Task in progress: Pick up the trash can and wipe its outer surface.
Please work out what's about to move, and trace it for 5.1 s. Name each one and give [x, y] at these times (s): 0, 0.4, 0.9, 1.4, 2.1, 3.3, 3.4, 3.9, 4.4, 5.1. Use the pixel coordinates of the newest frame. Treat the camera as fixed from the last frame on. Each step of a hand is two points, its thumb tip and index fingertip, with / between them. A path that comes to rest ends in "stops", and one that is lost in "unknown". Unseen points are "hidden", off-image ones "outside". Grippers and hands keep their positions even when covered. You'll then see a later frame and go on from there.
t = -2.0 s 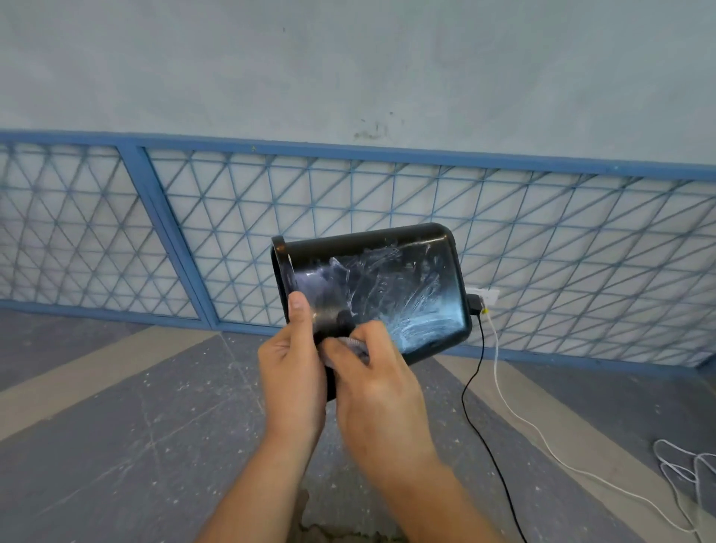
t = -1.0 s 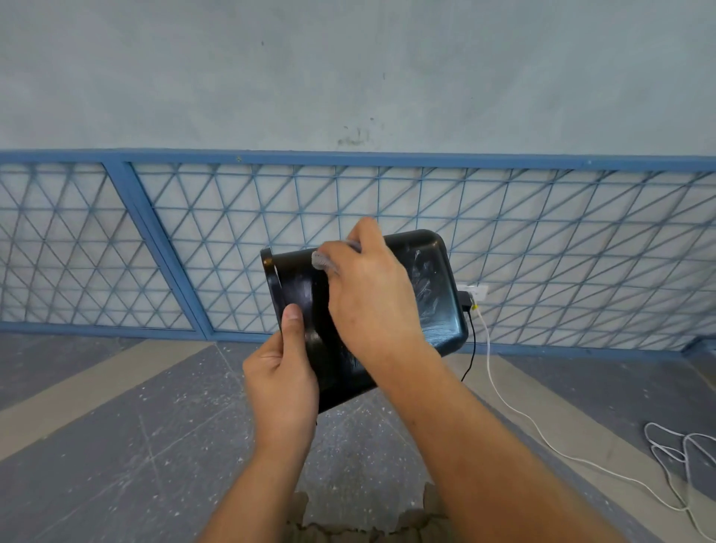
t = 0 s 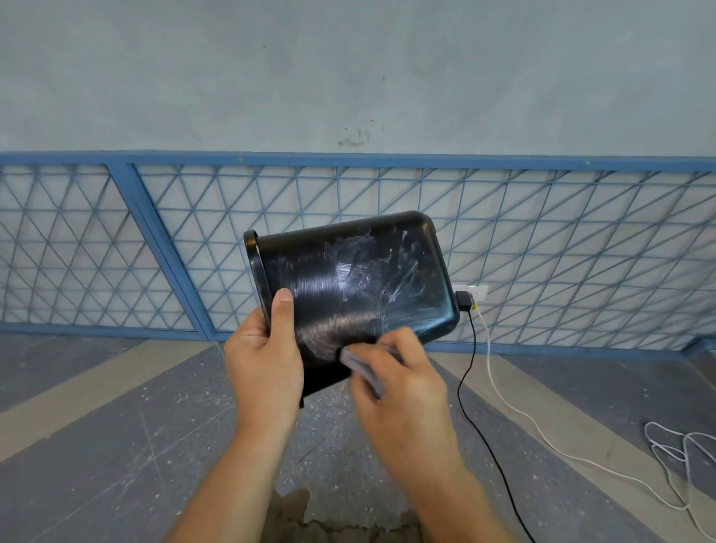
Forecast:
black plastic trash can: [354, 299] [370, 305] [372, 299] [375, 303] [383, 305] [377, 302] [376, 303] [378, 308] [390, 310] [397, 310]
small grey cloth: [364, 366] [347, 377] [383, 359] [422, 337] [403, 357] [438, 350] [464, 330] [464, 340] [436, 359] [429, 343]
left hand: [280, 289]/[296, 331] [287, 300]/[318, 320] [290, 296]/[322, 308] [290, 298]/[323, 306] [300, 299]/[334, 307] [291, 295]/[322, 305] [288, 296]/[321, 308] [292, 299]/[324, 311] [305, 301]/[334, 316] [310, 304]/[341, 319]
right hand: [352, 366]/[348, 345] [335, 379]/[332, 356] [369, 360]/[374, 340] [406, 333]/[409, 321] [386, 353]/[392, 333] [422, 343]/[426, 325] [448, 322]/[450, 308] [447, 334]/[448, 319] [418, 354]/[422, 335] [414, 340]/[423, 323]

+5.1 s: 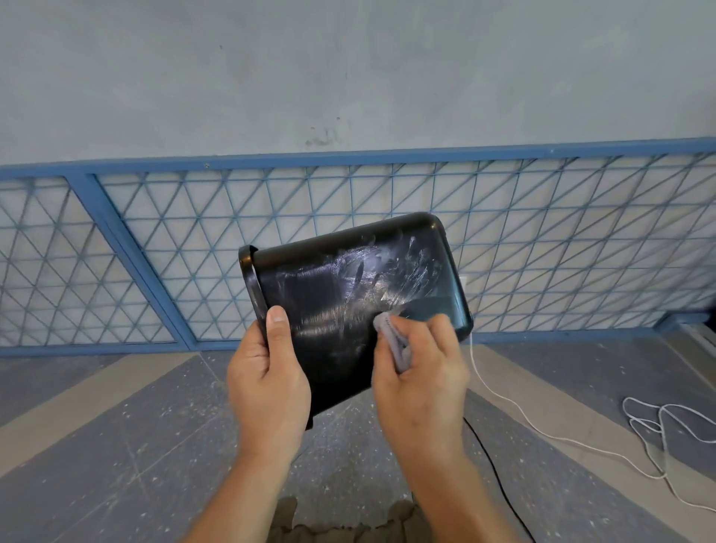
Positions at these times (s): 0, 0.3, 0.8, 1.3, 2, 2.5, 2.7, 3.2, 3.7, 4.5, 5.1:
black plastic trash can: [359, 309] [361, 302] [338, 315] [340, 303] [351, 328] [354, 343] [362, 346] [348, 344] [347, 347] [348, 339] [344, 340]
small grey cloth: [394, 339] [329, 365] [461, 315] [401, 356] [352, 368] [335, 392] [322, 406] [396, 364] [447, 343] [356, 365] [330, 386]
left hand: [269, 309]/[303, 322] [267, 307]/[303, 317] [249, 318]/[282, 319] [253, 298]/[292, 318] [262, 295]/[298, 300] [272, 315]/[300, 335] [279, 320]/[306, 342] [258, 328]/[288, 346] [259, 335]/[289, 352] [280, 322]/[299, 355] [268, 325]/[290, 355]
right hand: [379, 337]/[388, 320] [316, 356]/[322, 338] [446, 311]/[454, 301] [386, 351]/[390, 341] [345, 369]/[340, 343] [328, 392]/[320, 373] [313, 402]/[309, 385] [385, 360]/[389, 348] [440, 339]/[444, 327] [348, 358]/[348, 343] [319, 374]/[313, 357]

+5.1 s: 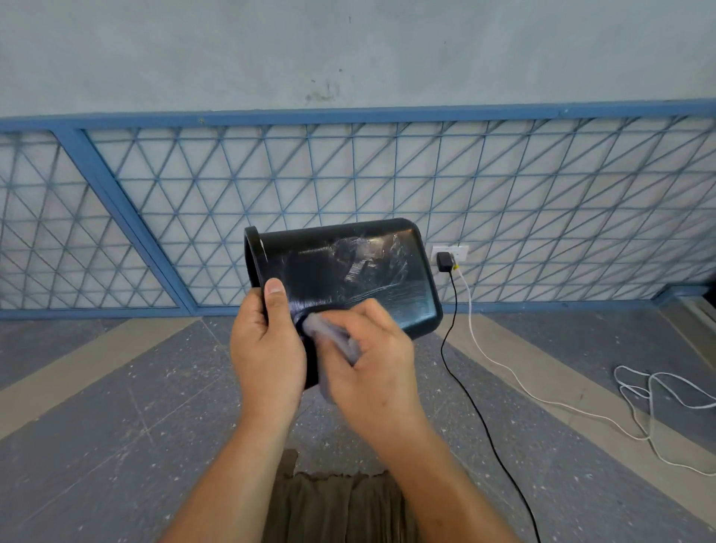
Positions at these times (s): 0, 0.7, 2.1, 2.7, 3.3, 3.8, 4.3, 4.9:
black plastic trash can: [347, 297] [360, 301] [342, 320] [370, 332] [362, 328] [353, 319] [362, 323] [381, 307]
small grey cloth: [332, 340] [439, 302] [394, 303] [438, 301] [413, 314] [428, 297] [393, 308] [418, 277]
left hand: [270, 279]/[292, 310] [280, 283]/[302, 308] [271, 290]/[291, 304] [290, 287]/[315, 310] [279, 292]/[305, 323] [261, 286]/[297, 301] [276, 291]/[308, 308] [299, 269]/[317, 302]
right hand: [321, 328]/[315, 312] [433, 295]/[442, 281] [389, 294]/[390, 274] [440, 294]/[444, 279] [415, 309]/[412, 297] [435, 265]/[436, 251] [389, 301]/[392, 291] [418, 271]/[420, 260]

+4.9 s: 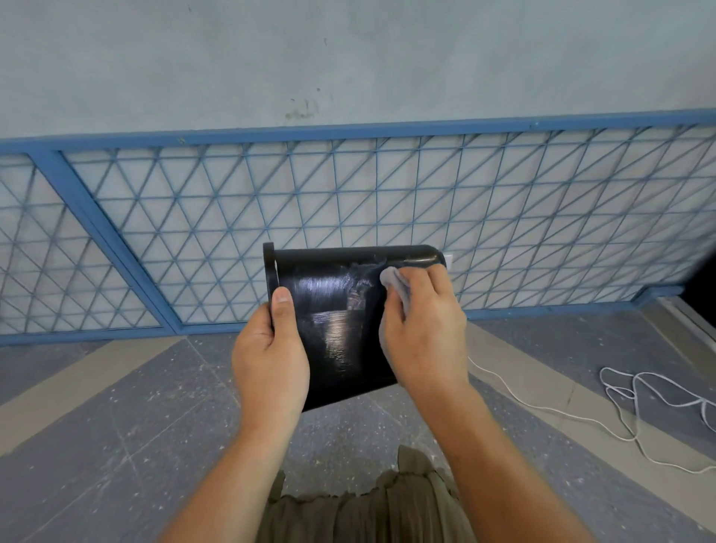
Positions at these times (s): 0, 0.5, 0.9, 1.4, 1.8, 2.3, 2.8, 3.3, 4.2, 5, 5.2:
black plastic trash can: [359, 322] [367, 318] [358, 331] [359, 331] [364, 324] [364, 320] [362, 325] [368, 333] [359, 320] [355, 330] [347, 313]
small grey cloth: [395, 291] [398, 276] [424, 287] [421, 291] [368, 318] [353, 325] [361, 320] [370, 284] [316, 341] [329, 273] [325, 305]
left hand: [275, 288]/[296, 319] [288, 283]/[311, 313] [275, 307]/[298, 332] [276, 309]/[307, 324] [284, 297]/[312, 322] [295, 292]/[314, 331] [283, 288]/[313, 308] [296, 302]/[313, 331] [268, 281]/[301, 313] [262, 295]/[297, 319] [253, 280]/[283, 314]
right hand: [395, 285]/[397, 274] [395, 272]/[397, 260] [427, 273]/[431, 264] [421, 282]/[422, 269] [363, 316]/[364, 300] [354, 325]/[349, 305] [368, 321]/[360, 300] [375, 285]/[368, 265] [314, 350]/[299, 330] [341, 276]/[325, 258] [339, 308]/[321, 291]

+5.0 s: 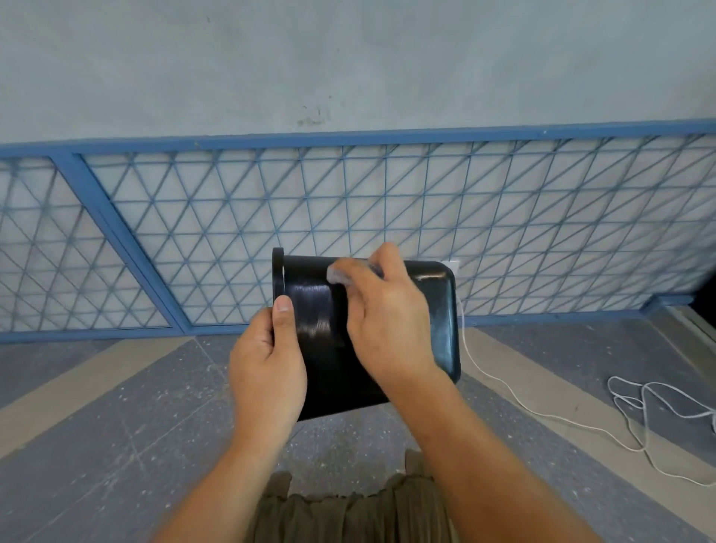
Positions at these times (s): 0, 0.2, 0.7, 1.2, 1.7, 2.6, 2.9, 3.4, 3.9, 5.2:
black plastic trash can: [367, 331] [359, 315] [353, 312] [355, 311] [363, 312] [370, 318] [364, 320] [349, 311] [333, 317] [340, 311]
small grey cloth: [342, 275] [338, 306] [352, 279] [371, 260] [414, 272] [370, 273] [387, 271] [414, 258] [429, 278] [412, 355]
left hand: [278, 295]/[310, 320] [270, 281]/[297, 315] [259, 276]/[290, 308] [264, 279]/[296, 299] [280, 286]/[308, 310] [293, 294]/[310, 328] [289, 297]/[309, 328] [268, 291]/[294, 318] [240, 294]/[272, 315] [265, 295]/[282, 339]
right hand: [353, 279]/[338, 261] [351, 310]/[334, 293] [360, 284]/[346, 267] [379, 260]/[366, 240] [413, 268]/[412, 250] [368, 269]/[362, 251] [388, 268]/[381, 250] [413, 252]/[408, 238] [433, 257]/[428, 244] [420, 306]/[442, 284]

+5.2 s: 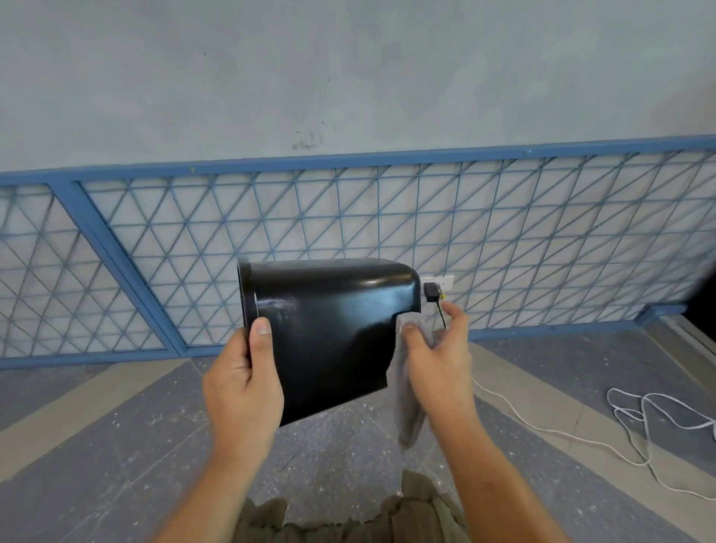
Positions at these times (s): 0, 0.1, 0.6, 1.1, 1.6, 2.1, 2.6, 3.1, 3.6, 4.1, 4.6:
black plastic trash can: [332, 334] [334, 333] [341, 354] [345, 342] [336, 325] [312, 332] [309, 338] [320, 339] [328, 324] [317, 310] [319, 298]
small grey cloth: [406, 375] [412, 383] [423, 388] [418, 391] [421, 377] [422, 365] [351, 360] [317, 370] [301, 357] [292, 334] [287, 311]
left hand: [258, 320]/[276, 363] [268, 328]/[278, 368] [290, 334]/[310, 312] [272, 307]/[296, 311] [268, 331]/[289, 341] [266, 345]/[282, 354] [248, 352]/[274, 380] [262, 348]/[292, 376] [272, 334]/[290, 369] [264, 313]/[287, 349] [270, 308]/[290, 340]
right hand: [412, 325]/[434, 303] [411, 332]/[417, 311] [417, 345]/[419, 330] [417, 352]/[421, 334] [414, 341]/[418, 319] [425, 340]/[435, 320] [346, 362]/[349, 348] [312, 375]/[315, 359] [299, 360]/[301, 346] [285, 333]/[289, 319] [281, 310]/[283, 298]

